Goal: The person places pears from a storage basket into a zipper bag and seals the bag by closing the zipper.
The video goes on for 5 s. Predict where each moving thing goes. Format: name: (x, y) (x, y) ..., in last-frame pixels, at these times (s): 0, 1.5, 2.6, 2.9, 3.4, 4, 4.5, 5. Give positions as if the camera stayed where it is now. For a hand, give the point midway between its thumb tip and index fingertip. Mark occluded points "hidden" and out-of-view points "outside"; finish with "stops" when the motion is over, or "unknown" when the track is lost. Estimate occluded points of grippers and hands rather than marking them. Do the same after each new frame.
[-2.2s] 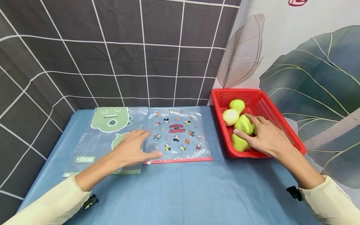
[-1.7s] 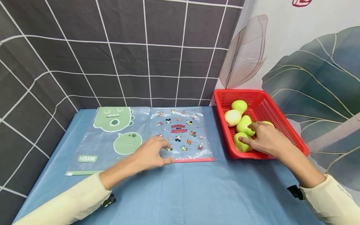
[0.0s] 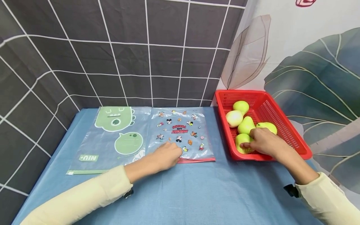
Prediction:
clear Mickey zipper bag with red seal: (180, 135) (186, 125) (183, 129) (182, 128) (183, 126) (182, 128) (195, 120) (196, 122)
green pear: (244, 144) (254, 125) (243, 98) (236, 83) (216, 74) (204, 89) (197, 121) (190, 134)
left hand: (178, 158) (188, 116) (191, 104) (192, 102) (191, 101) (190, 97) (190, 92) (188, 93)
right hand: (249, 146) (261, 125) (250, 100) (243, 85) (223, 77) (213, 87) (218, 85) (227, 82)

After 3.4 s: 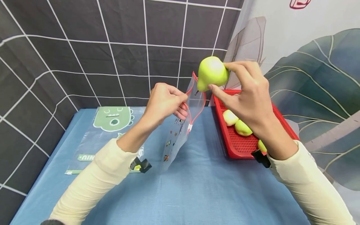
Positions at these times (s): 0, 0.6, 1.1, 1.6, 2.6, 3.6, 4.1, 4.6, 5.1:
clear Mickey zipper bag with red seal: (182, 125) (180, 127) (193, 119) (194, 120) (191, 123) stops
green pear: (213, 73) (202, 88) (195, 120) (188, 132) stops
left hand: (189, 100) (188, 96) (188, 91) (186, 93) (184, 94) (183, 96) stops
right hand: (220, 76) (211, 87) (215, 84) (224, 81) (249, 105) (266, 140) unknown

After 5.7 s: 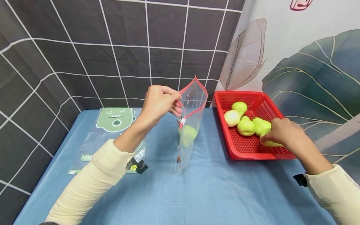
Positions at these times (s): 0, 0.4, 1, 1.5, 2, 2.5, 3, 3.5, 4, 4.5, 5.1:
green pear: (270, 138) (266, 128) (258, 113) (249, 103) (240, 93) (225, 80) (210, 76) (200, 88) (198, 97) (198, 105) (194, 127)
right hand: (272, 141) (270, 133) (262, 120) (253, 106) (243, 93) (227, 80) (213, 78) (202, 90) (199, 97) (197, 107) (194, 108)

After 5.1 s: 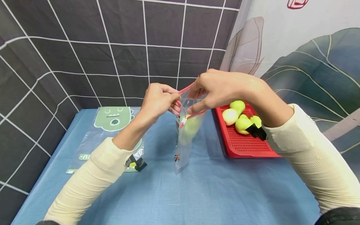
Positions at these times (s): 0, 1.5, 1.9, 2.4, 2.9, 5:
green pear: (192, 125) (184, 146) stops
green pear: (256, 121) (256, 121) (256, 121) (256, 121) (264, 126) hidden
right hand: (192, 106) (233, 110) (245, 115) (260, 118) (262, 120) unknown

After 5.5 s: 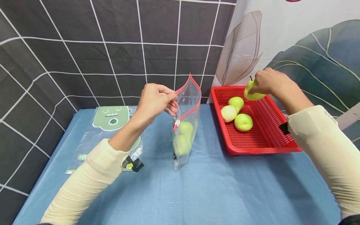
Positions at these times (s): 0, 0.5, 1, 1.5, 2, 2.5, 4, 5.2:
clear Mickey zipper bag with red seal: (186, 122) (186, 122) (186, 122) (186, 122) (187, 123) (186, 125) (185, 123) (176, 117)
green pear: (186, 129) (186, 129) (186, 129) (186, 129) (186, 129) (186, 129) hidden (170, 127)
green pear: (254, 91) (237, 78) (223, 75) (208, 72) (191, 84) (192, 94) (185, 131) (181, 123)
left hand: (179, 97) (179, 97) (179, 97) (180, 97) (180, 96) (179, 96) (178, 93) (159, 93)
right hand: (259, 91) (241, 77) (227, 72) (212, 69) (196, 81) (195, 91) (191, 119) (201, 117)

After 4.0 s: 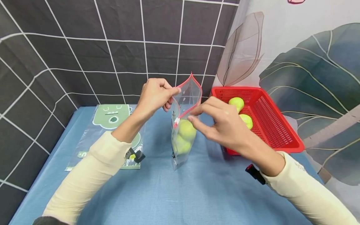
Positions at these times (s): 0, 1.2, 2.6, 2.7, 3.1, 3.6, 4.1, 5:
clear Mickey zipper bag with red seal: (186, 122) (178, 116) (173, 122) stops
green pear: hidden (171, 126) (162, 138) stops
green pear: (182, 145) (181, 140) (188, 139) stops
green pear: (187, 130) (183, 122) (174, 124) stops
left hand: (179, 93) (161, 92) (192, 87) (198, 84) (203, 90) (204, 93) (195, 92) (166, 93)
right hand: (193, 118) (202, 116) (209, 93) (209, 93) (209, 93) (210, 94) (214, 94) (218, 95)

